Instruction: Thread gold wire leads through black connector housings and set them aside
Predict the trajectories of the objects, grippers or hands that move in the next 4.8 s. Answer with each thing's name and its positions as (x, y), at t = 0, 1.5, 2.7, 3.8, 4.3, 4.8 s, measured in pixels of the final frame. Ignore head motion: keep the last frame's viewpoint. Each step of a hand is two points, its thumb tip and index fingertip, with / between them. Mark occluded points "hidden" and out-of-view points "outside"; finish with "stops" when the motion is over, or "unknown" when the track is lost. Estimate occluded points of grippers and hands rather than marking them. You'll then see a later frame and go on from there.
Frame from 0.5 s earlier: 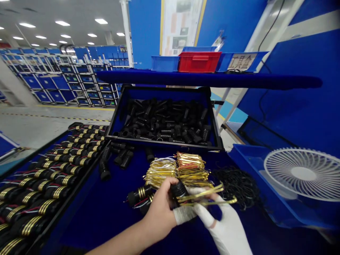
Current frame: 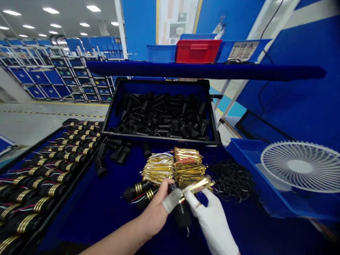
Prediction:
black connector housing with gold leads: (180, 207) (185, 183) (181, 189) (198, 204) (190, 207) (188, 197)
small flat metal blade tool: hidden hidden (246, 171) hidden (267, 213) hidden
left hand: (183, 194)/(179, 192) (188, 164)/(183, 160) (178, 170)/(185, 172) (202, 208)/(194, 180) (182, 184)/(201, 197) (196, 191)/(191, 184)
right hand: (185, 190)/(185, 189) (191, 187)/(177, 193) (210, 156)/(213, 154) (196, 210)/(195, 192) (222, 188)/(212, 181) (242, 186)/(243, 186)

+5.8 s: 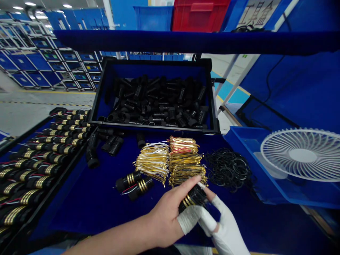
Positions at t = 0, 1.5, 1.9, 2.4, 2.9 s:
black connector housing with gold leads: (193, 198) (181, 185) (189, 195) (175, 204) (149, 221)
black connector with gold bands: (140, 188) (140, 188) (140, 188) (140, 188) (143, 199)
black rubber band: (203, 200) (188, 191) hidden hidden hidden
left hand: (201, 211)/(201, 177) (198, 203)/(182, 165) (194, 208)/(189, 173) (170, 202)/(169, 176) (149, 240)/(155, 206)
right hand: (198, 203)/(197, 186) (200, 201)/(191, 194) (185, 205)/(186, 187) (166, 213)/(166, 191) (169, 198)/(165, 185)

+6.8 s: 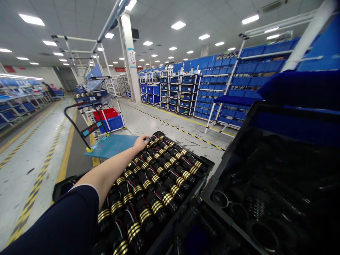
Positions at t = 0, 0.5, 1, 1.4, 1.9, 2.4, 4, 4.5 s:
left hand: (151, 140)/(150, 138) (193, 163)/(195, 152) outside/(279, 245) outside unknown

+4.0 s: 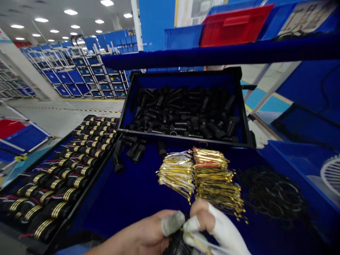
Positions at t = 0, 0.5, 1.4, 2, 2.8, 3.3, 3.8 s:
black connector housing: (178, 244) (188, 233) (180, 222) (177, 220) (175, 194) (180, 203) (178, 203)
gold lead with white wire: (198, 242) (203, 237) (157, 254) (186, 221) (182, 185) (187, 197) (182, 194)
gold lead with black wire: hidden hidden hidden hidden hidden (195, 215) (188, 202)
small flat metal blade tool: hidden hidden (232, 240) (238, 232) (245, 222) hidden hidden
left hand: (180, 214)/(187, 231) (191, 218)/(193, 205) (185, 215)/(185, 218) (178, 199)/(174, 207) (171, 176)/(182, 182) (176, 181)/(188, 185) (175, 179)/(188, 185)
right hand: (189, 231)/(192, 245) (198, 226)/(201, 234) (256, 232)/outside (206, 197)/(198, 192) (274, 184)/(275, 185) (197, 201)/(195, 202) (195, 207)/(188, 204)

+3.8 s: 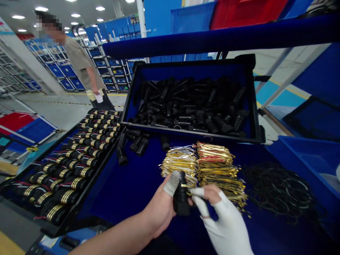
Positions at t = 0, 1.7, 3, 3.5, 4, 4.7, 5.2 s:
black connector housing: (181, 194) (195, 221) (189, 211) (168, 200) (163, 196) (166, 194) (169, 183)
gold lead with black wire: (191, 194) (208, 238) (177, 237) (172, 196) (167, 201) (172, 192) hidden
gold lead with red wire: hidden hidden hidden hidden hidden (199, 149) (219, 159)
left hand: (179, 171)/(191, 178) (195, 202)/(199, 195) (192, 196)/(190, 204) (166, 171)/(177, 191) (162, 168)/(173, 189) (164, 170)/(176, 184) (166, 166)/(177, 170)

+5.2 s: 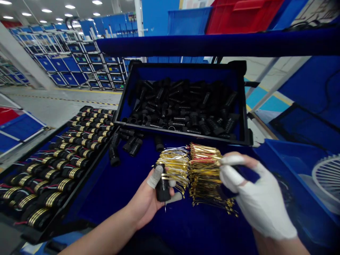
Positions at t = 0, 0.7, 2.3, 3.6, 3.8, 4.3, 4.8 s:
black connector housing: (162, 184) (171, 187) (173, 196) (192, 222) (191, 222) (180, 208) (181, 210)
gold lead with red wire: (211, 161) (188, 197) (196, 196) (189, 219) (190, 223) (191, 218) hidden
small flat metal blade tool: (227, 191) hidden hidden hidden hidden (215, 226) hidden
left hand: (159, 167)/(170, 171) (188, 197)/(180, 181) (177, 186)/(179, 183) (196, 212)/(186, 209) (199, 217)/(192, 214) (191, 205)/(184, 197) (189, 198)/(185, 203)
right hand: (224, 164)/(224, 164) (181, 200)/(182, 202) (203, 193)/(204, 188) (199, 209)/(201, 216) (199, 208)/(200, 214) (287, 235)/(256, 252) (218, 206)/(205, 224)

